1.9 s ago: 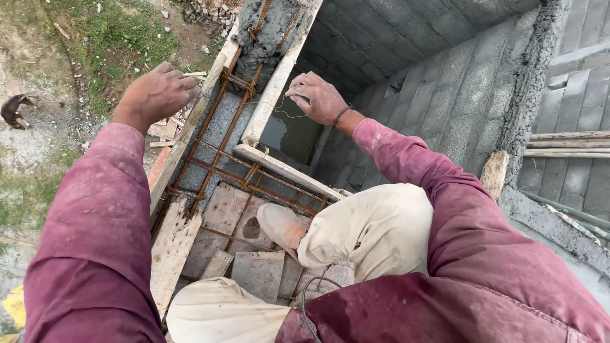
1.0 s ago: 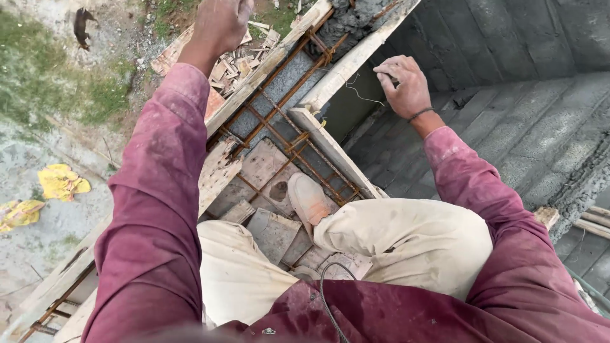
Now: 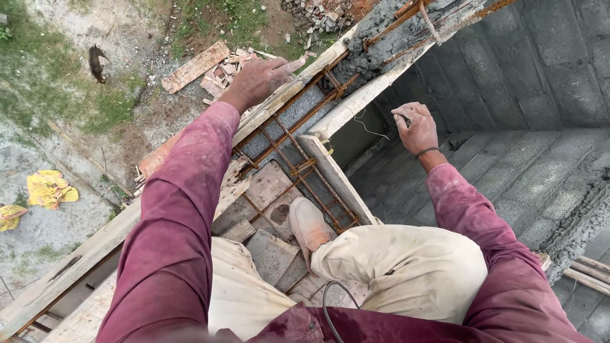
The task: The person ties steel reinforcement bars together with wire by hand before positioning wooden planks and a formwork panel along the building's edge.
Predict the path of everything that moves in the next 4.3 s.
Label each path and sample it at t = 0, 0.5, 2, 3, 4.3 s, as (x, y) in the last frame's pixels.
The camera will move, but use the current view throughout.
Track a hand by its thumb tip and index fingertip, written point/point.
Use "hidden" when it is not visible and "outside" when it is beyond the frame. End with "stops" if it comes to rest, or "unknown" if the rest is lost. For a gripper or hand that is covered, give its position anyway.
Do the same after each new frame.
small metal tying rod: (405, 119) (402, 129) hidden hidden (188, 253)
left hand: (288, 77)/(293, 72) (280, 80)/(299, 82) (150, 243)/(137, 238) (116, 300)/(97, 283) (100, 312)/(109, 288)
right hand: (396, 116)/(394, 113) (393, 127)/(391, 125) (268, 186)/(274, 182) (276, 126)/(280, 112) (180, 267)/(178, 264)

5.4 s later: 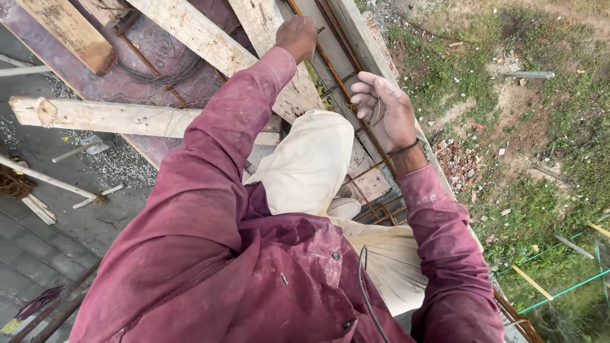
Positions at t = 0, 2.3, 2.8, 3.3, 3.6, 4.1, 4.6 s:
piece of thin binding wire: (343, 71) hidden hidden (336, 48) (331, 54) hidden hidden
right hand: (380, 81)/(362, 76) (390, 47)/(380, 27) (390, 47)/(380, 28) (387, 39)/(379, 27) (361, 31)/(356, 29) (353, 86)/(369, 72) (356, 84)/(376, 69)

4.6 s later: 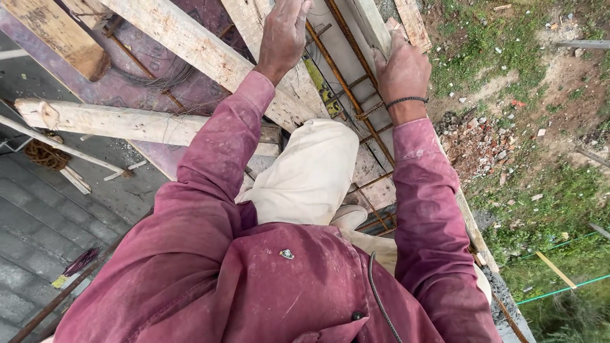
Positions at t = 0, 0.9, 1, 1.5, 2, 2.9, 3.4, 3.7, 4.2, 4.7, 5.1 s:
small metal tying rod: hidden hidden hidden hidden hidden hidden hidden outside (380, 13) (371, 2) outside
piece of thin binding wire: hidden (343, 18) (347, 17) (349, 29) (376, 40) (373, 39) (376, 34) (401, 30) (372, 31) (371, 28) outside
left hand: (307, 3)/outside (304, 19)/(321, 2) (307, 19)/(321, 5) (324, 32)/(309, 3) (372, 73)/(383, 69) (366, 72)/(372, 67) (367, 64)/(374, 61) (366, 62)/(369, 60) (367, 59)/(362, 59) (369, 59)/(372, 50) outside
right hand: (371, 52)/(395, 33) (367, 53)/(389, 32) (366, 53)/(387, 32) (383, 11)/(377, 26) (361, 4)/(363, 12) outside outside outside (359, 9)/(367, 11) (352, 4)/(362, 4) outside

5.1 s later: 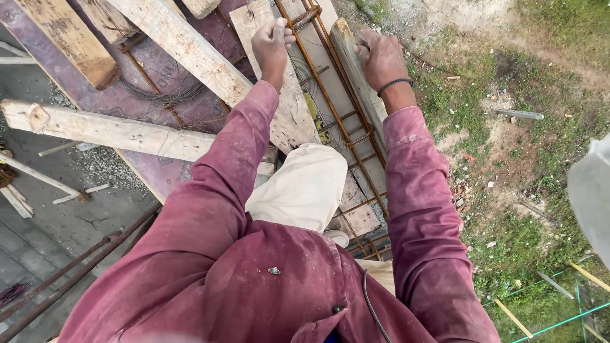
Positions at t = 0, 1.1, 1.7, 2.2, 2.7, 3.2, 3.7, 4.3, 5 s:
small metal tying rod: (365, 45) (360, 59) (359, 57) (362, 62) (365, 52) hidden hidden hidden (354, 45)
piece of thin binding wire: (326, 43) (352, 45) (352, 36) (352, 42) (353, 36) (347, 37) hidden hidden (341, 34)
left hand: (284, 23)/(283, 22) (348, 45)/(348, 42) (347, 44)/(356, 28) (351, 44)/(350, 39) (351, 42)/(348, 40) (345, 40)/(337, 35) (338, 33)/(333, 29) (338, 29)/(321, 37) (340, 29)/(335, 30)
right hand: (356, 47)/(363, 48) (355, 53)/(355, 42) (359, 55)/(356, 41) (355, 50)/(354, 42) (354, 39)/(356, 32) (334, 51)/(345, 33) (337, 47)/(349, 33) (337, 43)/(353, 38) (339, 39)/(345, 36)

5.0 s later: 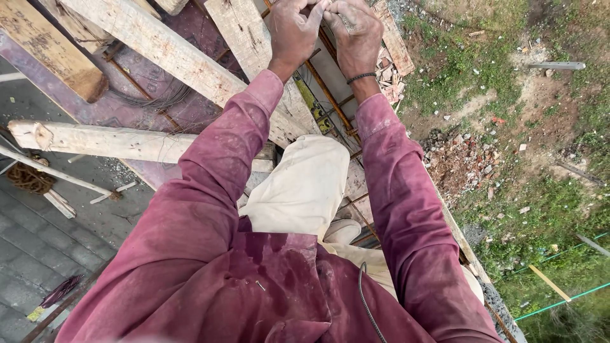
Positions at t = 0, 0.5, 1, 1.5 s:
right hand: (324, 12)/(330, 8) (325, 8)/(330, 2) outside (325, 9)/(333, 8)

